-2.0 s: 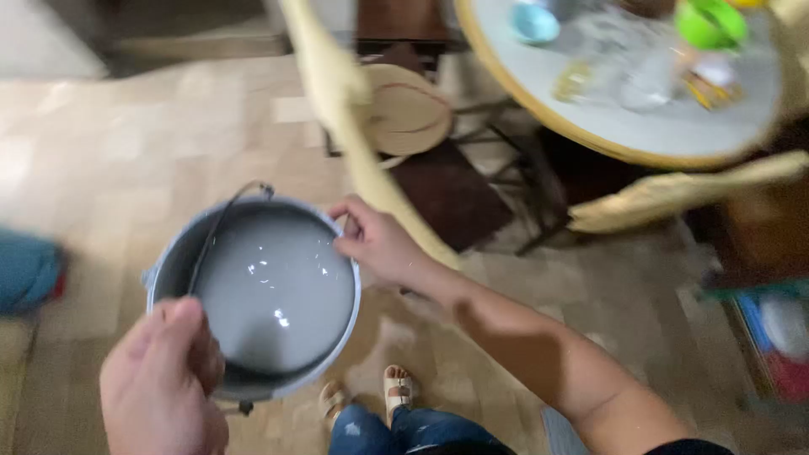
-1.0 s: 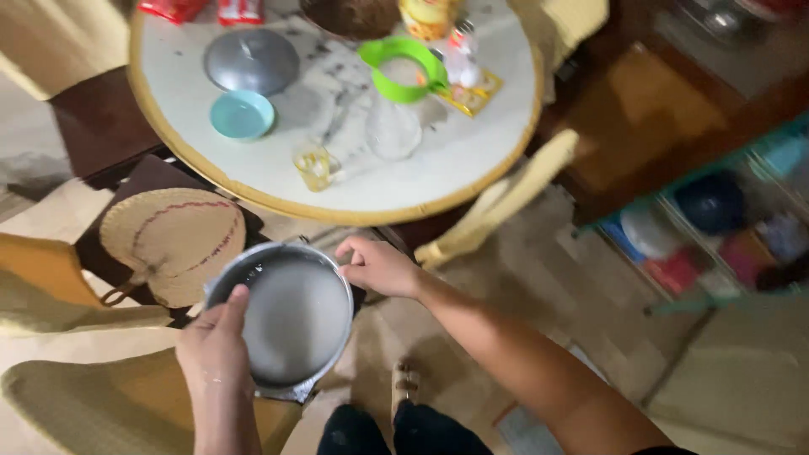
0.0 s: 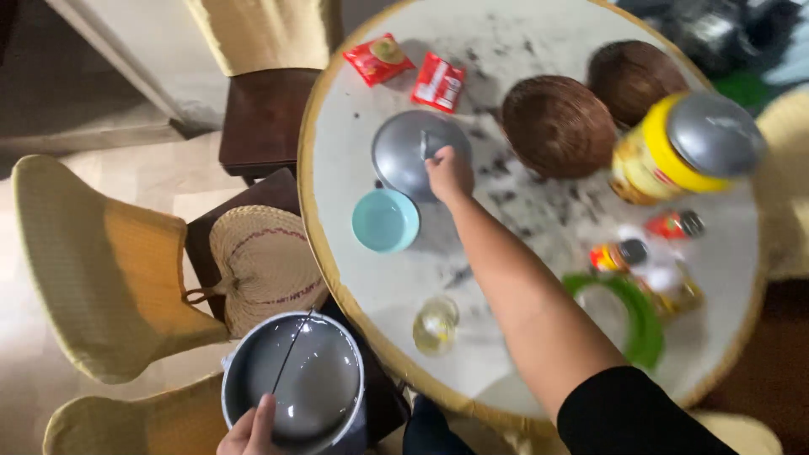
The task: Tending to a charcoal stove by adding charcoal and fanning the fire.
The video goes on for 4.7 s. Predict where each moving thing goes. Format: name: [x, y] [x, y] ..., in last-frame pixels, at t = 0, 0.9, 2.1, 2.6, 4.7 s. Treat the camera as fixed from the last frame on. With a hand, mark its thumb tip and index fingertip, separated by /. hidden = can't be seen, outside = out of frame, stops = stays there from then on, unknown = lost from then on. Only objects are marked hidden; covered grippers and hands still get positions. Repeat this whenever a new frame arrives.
metal pot with wire handle: [295, 383] [259, 427] outside outside hidden
domed metal pot lid: [421, 154] [350, 277] outside outside hidden
left hand: [273, 414]/[271, 402] [238, 424]/[257, 441] outside outside unknown
right hand: [425, 160]/[436, 157] [364, 244]/[391, 258] outside outside [195, 307]/[204, 287]

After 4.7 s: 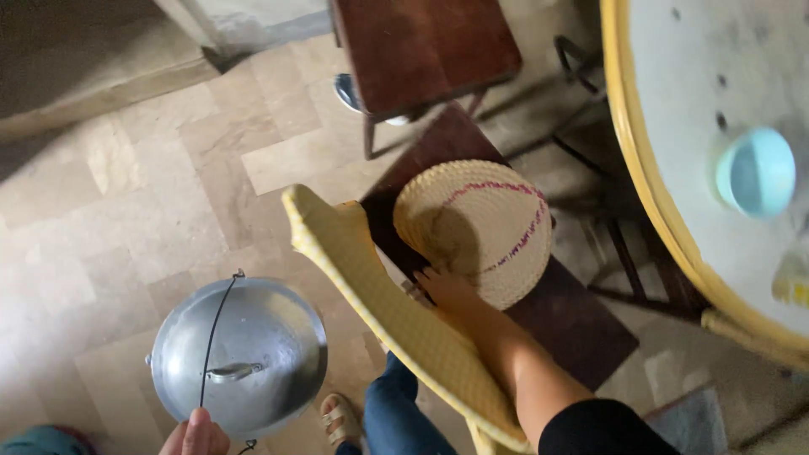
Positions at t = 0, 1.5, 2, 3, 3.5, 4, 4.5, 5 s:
right hand: [428, 303]/[418, 277] outside outside outside outside outside outside outside

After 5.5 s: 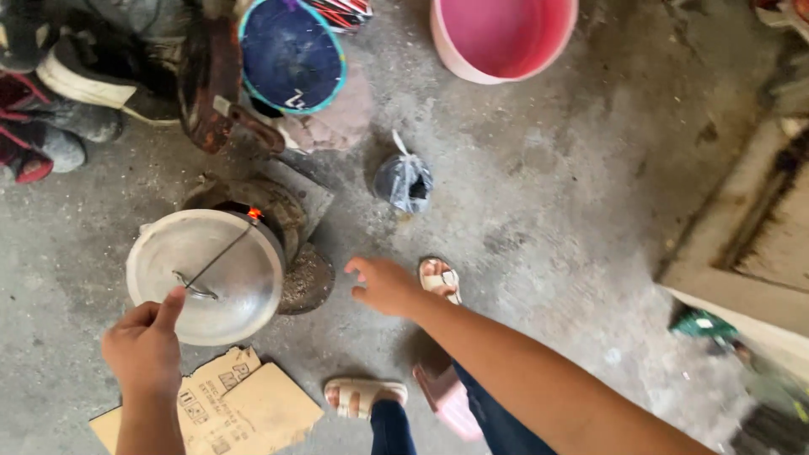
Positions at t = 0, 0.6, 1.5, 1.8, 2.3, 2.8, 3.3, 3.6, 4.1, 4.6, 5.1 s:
metal pot with wire handle: [207, 278] [202, 280] [218, 261] [219, 257] [232, 271] [225, 288] [225, 288] [217, 272] [227, 288] [224, 285] [220, 275]
domed metal pot lid: [205, 277] [196, 278] [211, 255] [212, 253] [220, 263] [206, 272] [206, 272] [206, 272] [212, 267] [210, 267] [208, 262]
left hand: [180, 292]/[175, 318] [176, 301]/[181, 323] [197, 262]/[188, 290] [203, 260]/[197, 286] [234, 289]/[226, 298] [232, 352]/[218, 357] [220, 357]/[217, 350] [197, 327]/[167, 319] [225, 299]/[184, 301] stops
right hand: [353, 295]/[349, 270] [275, 305]/[261, 237] [280, 274]/[263, 205] [277, 272]/[265, 201] [279, 274]/[273, 210] [329, 270]/[312, 260] [276, 198]/[271, 191] [254, 182]/[249, 165] [256, 184]/[249, 165] [254, 186]/[247, 167] [248, 181]/[243, 163]

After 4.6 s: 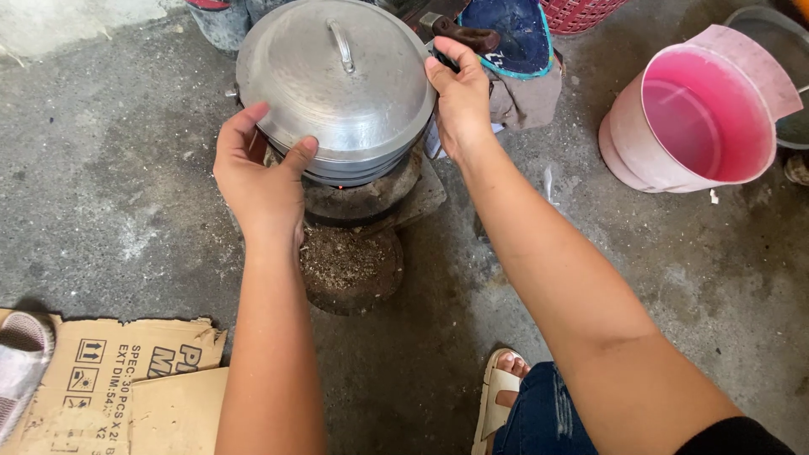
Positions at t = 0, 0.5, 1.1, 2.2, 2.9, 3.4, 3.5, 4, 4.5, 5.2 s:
small plain cardboard piece: [174, 415] [174, 415] [174, 415] [174, 415] [190, 440] [185, 388] [183, 369] [368, 367] [452, 371] [442, 374]
left hand: [318, 142]/[269, 105] [317, 144]/[272, 108] [227, 236]/[211, 224] [313, 384]/[312, 382] [232, 426]/[250, 420] [225, 396]/[226, 392] [240, 387]/[239, 385] [343, 373]/[349, 364] [348, 349]/[352, 337] [342, 328]/[342, 305]
right hand: [428, 58]/[434, 38] [423, 54]/[429, 36] [435, 98]/[454, 81] [342, 355]/[343, 354] [329, 326]/[327, 324] [336, 315]/[334, 312] [326, 306]/[329, 297] [408, 372]/[407, 345] [485, 407]/[487, 378] [470, 402]/[473, 366]

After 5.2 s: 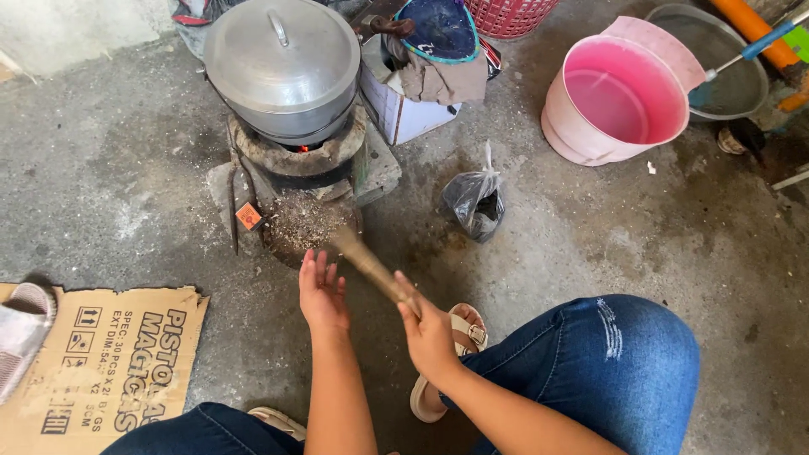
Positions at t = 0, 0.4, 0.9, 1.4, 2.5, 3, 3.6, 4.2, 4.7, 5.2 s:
small plain cardboard piece: [375, 270] [400, 238] [353, 253] [334, 250] [361, 225] [357, 220] [401, 230] [352, 252] [359, 240] [390, 226]
left hand: [306, 266]/[309, 253] [298, 272]/[308, 257] [300, 266]/[309, 250] [299, 260]/[301, 244] [333, 247]/[310, 234] [320, 246]/[286, 236] [319, 248]/[296, 243] [317, 251]/[300, 246] [322, 254]/[306, 249] [323, 253]/[307, 248]
right hand: [405, 301]/[408, 275] [406, 296]/[411, 267] [399, 287]/[403, 269] [389, 288]/[383, 271] [403, 265]/[406, 237] [410, 261]/[414, 234] [403, 282]/[412, 252] [407, 280]/[414, 257] [400, 276]/[405, 257] [408, 278]/[411, 260]

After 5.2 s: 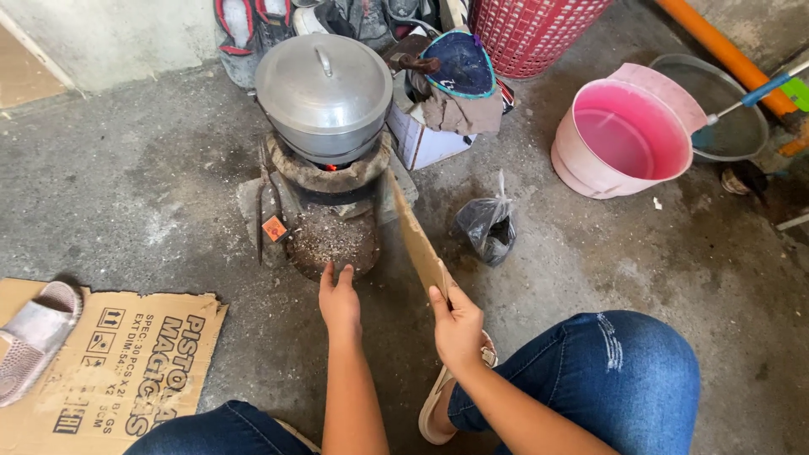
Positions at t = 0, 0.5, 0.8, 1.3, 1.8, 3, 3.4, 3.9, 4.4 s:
small plain cardboard piece: [418, 240] [397, 256] [409, 247] [578, 36] [524, 67] [473, 75] stops
left hand: [346, 266]/[330, 262] [347, 266]/[333, 261] [349, 265]/[335, 260] [353, 256]/[345, 246] [401, 224]/[399, 219] [384, 262]/[384, 260] [354, 233]/[360, 234] [325, 226]/[330, 227] [328, 221]/[333, 223]
right hand: [429, 292]/[431, 275] [432, 288]/[434, 268] [445, 279]/[447, 263] [622, 76]/[635, 47] [539, 107]/[549, 102] [413, 222]/[415, 219] [388, 188]/[391, 179] [381, 140]/[390, 130] [369, 117]/[375, 102]

